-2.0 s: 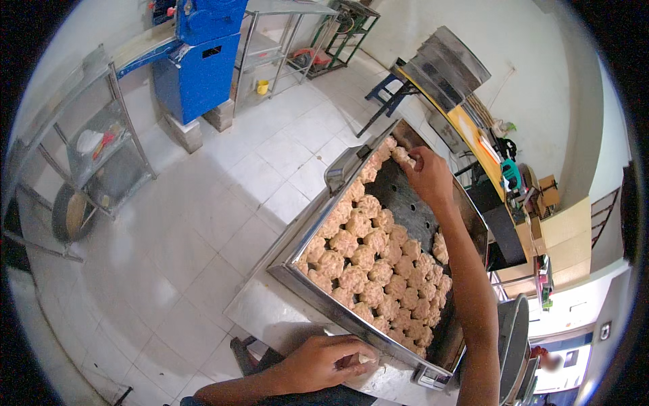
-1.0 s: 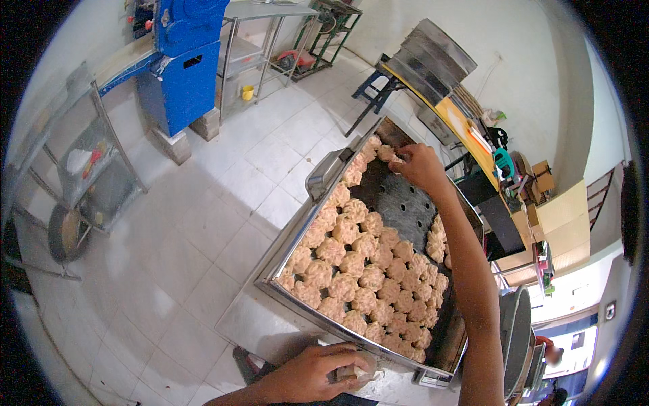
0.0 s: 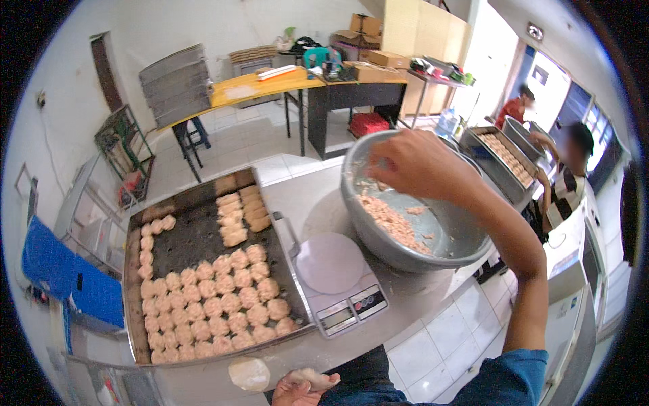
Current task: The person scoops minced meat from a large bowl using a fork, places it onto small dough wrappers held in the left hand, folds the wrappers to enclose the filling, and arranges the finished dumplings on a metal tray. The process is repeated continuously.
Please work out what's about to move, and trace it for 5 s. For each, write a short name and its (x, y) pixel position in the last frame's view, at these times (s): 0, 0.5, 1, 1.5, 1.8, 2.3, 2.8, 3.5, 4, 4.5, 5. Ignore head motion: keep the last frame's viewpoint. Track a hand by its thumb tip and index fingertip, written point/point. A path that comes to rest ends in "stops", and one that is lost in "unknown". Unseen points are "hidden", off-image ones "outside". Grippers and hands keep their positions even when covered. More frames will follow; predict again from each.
dough wrapper / meat dumpling: (307, 380) (414, 329) (407, 304) (402, 298) (401, 294) (363, 299) (381, 277) (373, 307) (363, 332) (325, 336) (326, 348)
metal fork: hidden (367, 233) (395, 218) (373, 205) (374, 217) (430, 189) (424, 208) (397, 293) (397, 319) (433, 184) (425, 242)
left hand: (300, 386)/(307, 374) (420, 335)/(427, 323) (404, 309)/(413, 298) (405, 300)/(410, 293) (405, 297)/(409, 290) (354, 290)/(362, 271) (367, 266)/(380, 250) (339, 295)/(366, 284) (388, 350)/(372, 304) (364, 343)/(336, 311) (373, 346)/(337, 314)
right hand: (375, 179)/(381, 167) (383, 238)/(372, 220) (415, 208)/(411, 205) (381, 204)/(389, 192) (384, 215)/(394, 205) (436, 197)/(448, 197) (433, 204)/(434, 224) (413, 298)/(442, 294) (408, 322)/(403, 312) (444, 198)/(451, 198) (405, 156)/(411, 155)

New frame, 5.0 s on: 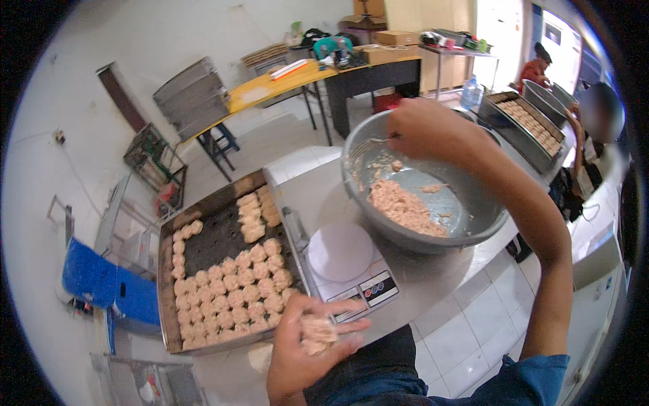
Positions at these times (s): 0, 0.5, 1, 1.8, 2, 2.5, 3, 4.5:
dough wrapper / meat dumpling: (316, 333) (339, 319) (305, 308) (333, 184) (326, 187) (324, 184) (321, 186) (318, 333)
metal fork: (410, 226) (380, 314) (400, 135) (357, 161) (351, 182) (354, 173) (354, 170) (322, 329)
left hand: (362, 333)/(329, 301) (373, 324)/(360, 304) (350, 316)/(332, 310) (368, 198)/(345, 170) (362, 201)/(341, 174) (358, 199)/(331, 169) (355, 198)/(336, 163) (344, 338)/(329, 317)
right hand: (398, 137)/(406, 136) (419, 310)/(418, 294) (406, 140)/(421, 141) (363, 138)/(366, 136) (356, 165)/(362, 162) (357, 153)/(365, 152) (354, 154)/(357, 149) (351, 339)/(378, 329)

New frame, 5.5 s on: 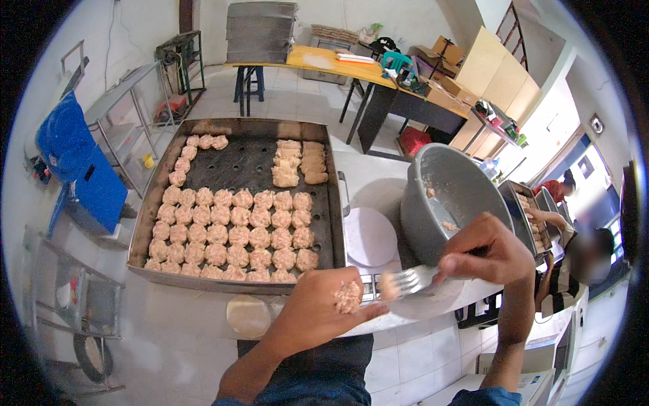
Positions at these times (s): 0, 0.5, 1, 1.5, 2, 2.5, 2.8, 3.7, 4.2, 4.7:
dough wrapper / meat dumpling: (348, 296) (340, 301) (332, 274) (368, 239) (311, 154) (246, 141) (246, 138) (238, 140) stops
dough wrapper / meat dumpling: hidden hidden hidden hidden hidden hidden hidden (253, 317) (251, 315) (227, 324)
metal fork: (426, 276) (429, 203) hidden hidden hidden hidden hidden hidden hidden hidden
left hand: (384, 313)/(358, 300) (375, 312)/(360, 301) (317, 269)/(332, 244) (219, 346)/(226, 322) (211, 335)/(193, 324) (209, 332)/(200, 318) (213, 333)/(204, 320) (264, 329)/(257, 318) (255, 326)/(255, 316) (200, 323)/(201, 320)
right hand: (450, 268)/(449, 274) (439, 192)/(441, 197) (352, 306)/(360, 258) (378, 261)/(362, 226) (308, 171)/(306, 149) (244, 146)/(255, 131) (245, 146)/(258, 130) (368, 289)/(368, 260) (290, 342)/(283, 332) (266, 327)/(254, 316)

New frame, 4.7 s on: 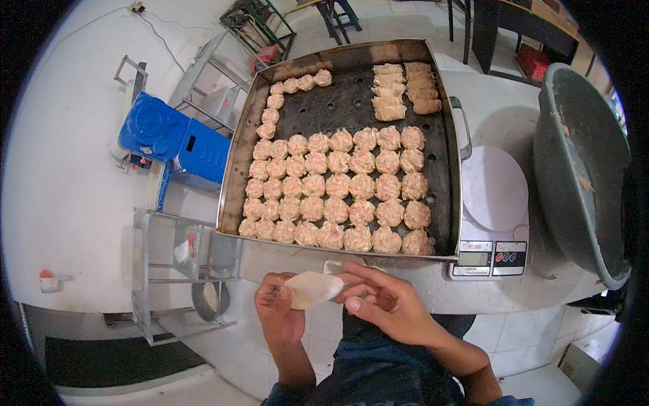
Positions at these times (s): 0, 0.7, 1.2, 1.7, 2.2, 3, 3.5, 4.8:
dough wrapper / meat dumpling: (313, 289) (336, 274) (331, 303) (355, 289) (348, 306) (340, 299) (338, 297) (460, 311)
left hand: (282, 290)/(287, 284) (320, 289)/(327, 277) (331, 311)/(326, 292) (343, 310)/(340, 299) (308, 302)/(331, 273) (313, 298)/(324, 283) (310, 303)/(310, 296) (465, 319)/(471, 306)
right hand: (351, 298)/(343, 283) (358, 296)/(345, 281) (356, 304)/(346, 295) (351, 314)/(360, 307) (365, 307)/(381, 296) (365, 292)/(382, 275) (353, 317)/(355, 287) (584, 170)/(585, 167)

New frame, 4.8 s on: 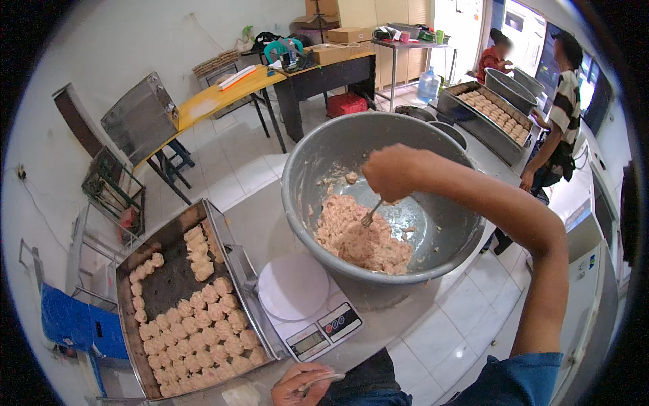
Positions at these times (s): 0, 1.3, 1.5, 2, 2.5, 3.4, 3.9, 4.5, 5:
dough wrapper / meat dumpling: (322, 380) (381, 315) (384, 315) (383, 312) (334, 320) (344, 329) (382, 311) (368, 309) (349, 310)
metal fork: (374, 209) (355, 183) (353, 182) (352, 197) (381, 264) (388, 153) (358, 180) (349, 162) (380, 202)
left hand: (332, 382)/(330, 371) (381, 318)/(383, 309) (383, 317)/(384, 309) (380, 313)/(382, 304) (316, 326)/(330, 302) (323, 323)/(362, 303) (374, 315)/(400, 290) (354, 314)/(383, 289) (343, 314)/(352, 284)
right hand: (380, 197)/(384, 191) (356, 177)/(369, 170) (356, 182)/(370, 174) (357, 195)/(378, 190) (394, 259)/(420, 245) (403, 159)/(404, 155) (381, 171)/(376, 167) (372, 163)/(367, 162) (399, 198)/(401, 200)

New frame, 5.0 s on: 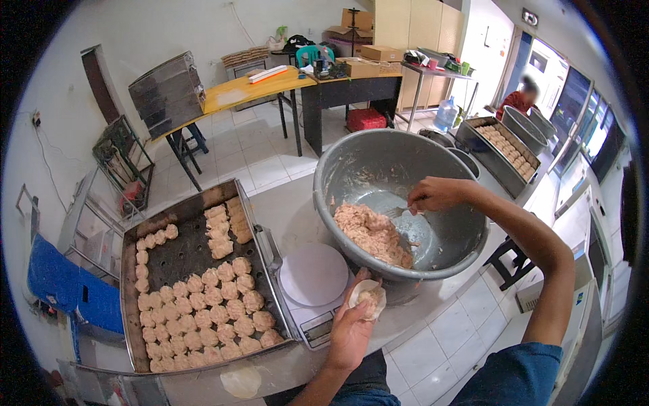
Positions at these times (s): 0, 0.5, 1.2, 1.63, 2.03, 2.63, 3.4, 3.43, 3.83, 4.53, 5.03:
dough wrapper / meat dumpling: (367, 300) (349, 306) (344, 337) (318, 362) (318, 364) (319, 377) (323, 381) (324, 380) (328, 378) (320, 346) (321, 350)
metal fork: (400, 211) (418, 217) (382, 328) (374, 347) (406, 274) (432, 231) (377, 163) (376, 164) (373, 167) (403, 196) (359, 337)
left hand: (364, 302)/(371, 278) (322, 303)/(350, 278) (358, 365)/(342, 313) (363, 369)/(347, 357) (354, 374)/(332, 367) (353, 389)/(337, 375) (356, 401)/(339, 392) (356, 401)/(339, 392) (361, 399)/(344, 389) (349, 347)/(335, 330) (355, 349)/(337, 348)
right hand: (418, 210)/(418, 213) (437, 230)/(431, 234) (394, 331)/(391, 324) (398, 351)/(411, 337) (440, 283)/(431, 273) (436, 231)/(438, 232) (398, 172)/(400, 169) (397, 172)/(398, 168) (393, 172)/(394, 169) (426, 196)/(428, 198) (398, 339)/(409, 328)

